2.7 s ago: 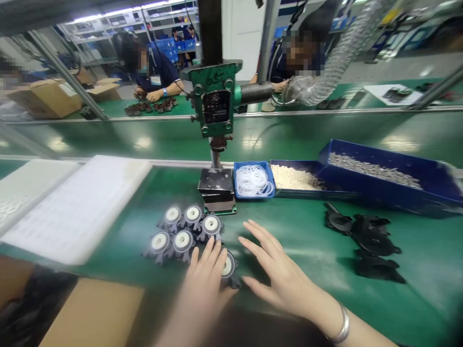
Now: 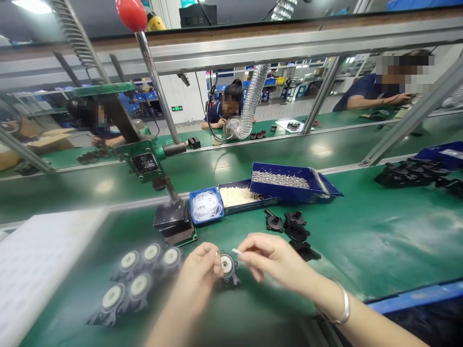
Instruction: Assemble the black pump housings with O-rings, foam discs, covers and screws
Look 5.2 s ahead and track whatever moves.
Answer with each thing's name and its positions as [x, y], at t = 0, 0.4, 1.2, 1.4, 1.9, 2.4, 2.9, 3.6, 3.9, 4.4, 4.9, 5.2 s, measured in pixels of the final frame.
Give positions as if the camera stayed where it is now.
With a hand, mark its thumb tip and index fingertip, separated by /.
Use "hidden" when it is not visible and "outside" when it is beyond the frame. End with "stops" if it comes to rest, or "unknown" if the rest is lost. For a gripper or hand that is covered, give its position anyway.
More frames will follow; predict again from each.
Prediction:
black pump cover with spout: [305, 251] [305, 251] [305, 251] [305, 251] [305, 251] [305, 251] [292, 254] [224, 257] [222, 257] [220, 259] [222, 259] [224, 261]
small white shaft pin: [237, 252] [209, 267] [209, 266] [211, 267] [222, 275] [270, 257] [304, 244] [246, 255] [236, 263] [227, 263] [229, 264] [236, 269]
left hand: [218, 250]/[217, 253] [205, 258]/[208, 268] [204, 258]/[206, 271] [206, 259]/[205, 277] [222, 264]/[214, 283] [249, 271]/[240, 279] [270, 293]/[258, 268] [218, 246]/[227, 240] [213, 245]/[224, 239] [210, 249]/[220, 240] [221, 255]/[225, 241] [225, 268]/[232, 247]
right hand: [240, 254]/[242, 259] [213, 270]/[215, 277] [211, 267]/[216, 277] [216, 273]/[217, 279] [230, 283]/[233, 286] [255, 285]/[251, 287] [309, 245]/[305, 252] [253, 259]/[249, 265] [241, 266]/[240, 273] [238, 271]/[233, 271] [238, 277]/[236, 279] [235, 268]/[236, 259]

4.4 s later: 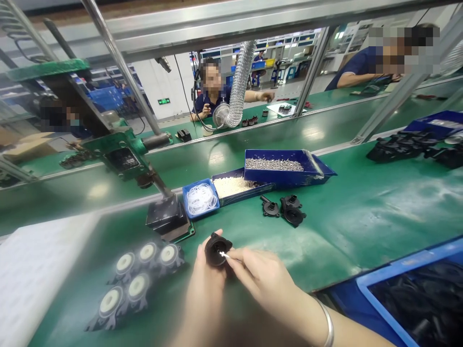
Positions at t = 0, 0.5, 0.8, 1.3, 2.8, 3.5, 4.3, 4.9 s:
black pump housing with white rotor: [223, 254] [223, 254] [223, 254] [223, 254] [218, 269] [150, 218] [155, 209] hidden
black pump cover with spout: [218, 251] [220, 251] [222, 252] [253, 251] [225, 256] [150, 210] [156, 201] [243, 240]
small white shaft pin: [224, 254] [226, 256] [232, 260] [244, 268] hidden hidden hidden hidden
press lever with red knob: [122, 64] [122, 64] [122, 64] [122, 64] [122, 64] [122, 64] [128, 151] [127, 72]
left hand: [204, 243]/[216, 232] [215, 248]/[220, 233] [221, 260]/[227, 238] [237, 286]/[208, 225] [232, 280]/[224, 248] [163, 219]/[150, 203] [166, 210]/[155, 194] [251, 248]/[244, 250]
right hand: [234, 262]/[230, 262] [235, 267]/[233, 270] [232, 259]/[232, 250] [258, 249]/[240, 229] [216, 257]/[226, 252] [80, 67]/[81, 6] [115, 186]/[134, 213] [258, 162]/[264, 163]

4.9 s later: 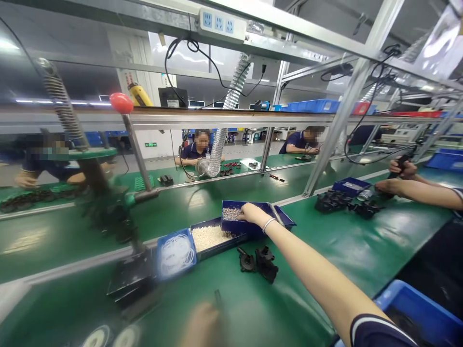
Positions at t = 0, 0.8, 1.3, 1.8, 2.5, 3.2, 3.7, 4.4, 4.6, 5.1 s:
small silver screw: hidden hidden hidden hidden [201, 288] [210, 317] stops
left hand: [227, 316]/[220, 321] [233, 306]/[229, 304] [212, 297]/[206, 276] [213, 288]/[204, 288] [206, 286]/[201, 287] [206, 320]/[210, 323] [203, 326]/[211, 322] [203, 317]/[207, 319] [205, 317]/[209, 318] [201, 345]/[214, 324]
right hand: [233, 214]/[238, 214] [236, 205]/[238, 209] [219, 266]/[215, 267] [214, 288]/[208, 291] [204, 292]/[202, 284] [230, 302]/[227, 301] [238, 314]/[228, 303] [238, 316]/[230, 303] stops

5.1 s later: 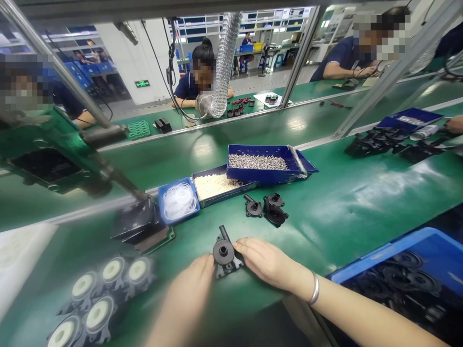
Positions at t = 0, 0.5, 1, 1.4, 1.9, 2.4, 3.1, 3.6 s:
small silver screw: hidden hidden hidden [219, 216] [212, 223] [218, 240] hidden hidden
left hand: [206, 276]/[218, 263] [206, 263]/[208, 246] [197, 253]/[203, 239] [216, 229]/[211, 217] [206, 232]/[213, 232] [215, 238]/[221, 239] [214, 255]/[218, 239] [226, 275]/[220, 241]
right hand: [246, 257]/[232, 247] [256, 164]/[260, 163] [255, 154]/[257, 157] [218, 207]/[222, 210] [224, 213]/[221, 215] [238, 227]/[234, 218] [236, 260]/[231, 260] [243, 277]/[229, 269]

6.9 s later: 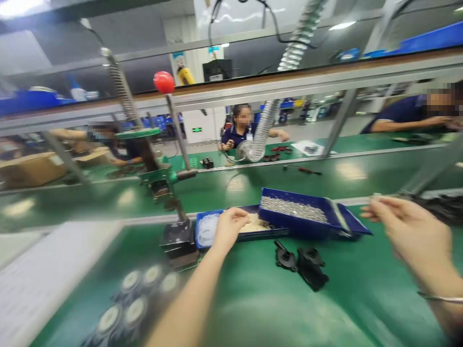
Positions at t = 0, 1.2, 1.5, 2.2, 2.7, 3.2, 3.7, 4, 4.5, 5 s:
black pump housing with white rotor: [169, 284] [169, 284] [169, 284] [169, 284] [169, 284] [169, 284] [169, 284] [169, 284] [169, 284] [208, 302]
black pump cover with spout: [285, 258] [285, 258] [285, 258] [279, 260] [222, 299] [210, 291] [211, 293] [212, 287] [223, 315] [240, 281]
small white shaft pin: hidden [222, 291] [225, 294] [273, 263] [252, 275] [215, 293] [214, 293] [217, 293] [221, 292] [225, 292]
left hand: [250, 220]/[249, 219] [220, 284]/[224, 289] [224, 287]/[226, 294] [254, 317]/[244, 275] [230, 294]/[226, 266] [199, 271]/[218, 272] [201, 275]/[218, 272] [209, 282]/[218, 270] [215, 330]/[208, 266] [207, 325]/[212, 275]

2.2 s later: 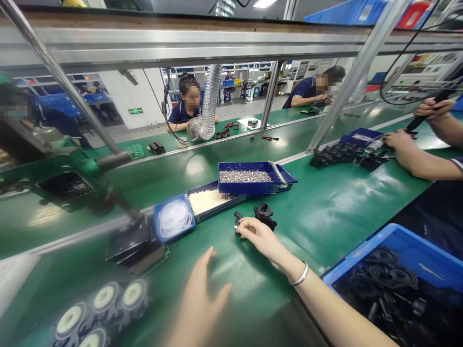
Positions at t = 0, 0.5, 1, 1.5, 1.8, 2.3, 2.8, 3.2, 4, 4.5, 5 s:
black pump housing with white rotor: [134, 296] [134, 296] [134, 296] [134, 296] [134, 296] [134, 296] [181, 291] [197, 290] [189, 296] [185, 308] [115, 242]
black pump cover with spout: [241, 223] [195, 279] [181, 278] [182, 280] [182, 274] [196, 295] [207, 256] [195, 266] [200, 277] [192, 286] [123, 231]
small white shaft pin: [237, 227] [220, 246] [187, 280] [186, 281] [189, 279] [193, 276] [198, 273] [186, 285] hidden hidden hidden
press lever with red knob: [65, 82] [65, 82] [65, 82] [65, 82] [65, 82] [65, 82] [65, 82] [65, 82] [65, 82] [65, 82] [60, 74]
left hand: [227, 280]/[214, 249] [202, 274]/[195, 248] [164, 267]/[187, 257] [165, 272]/[186, 258] [177, 273]/[187, 256] [193, 313]/[173, 259] [185, 311]/[181, 263] [203, 310]/[186, 265] [203, 307]/[194, 276] [192, 318]/[179, 282] [128, 244]/[114, 225]
right hand: [237, 229]/[240, 234] [219, 252]/[221, 259] [189, 283]/[192, 287] [193, 287]/[195, 296] [192, 284]/[192, 292] [191, 290]/[184, 293] [201, 249]/[198, 251] [183, 265]/[187, 263] [187, 287]/[202, 278] [182, 276]/[190, 267] unknown

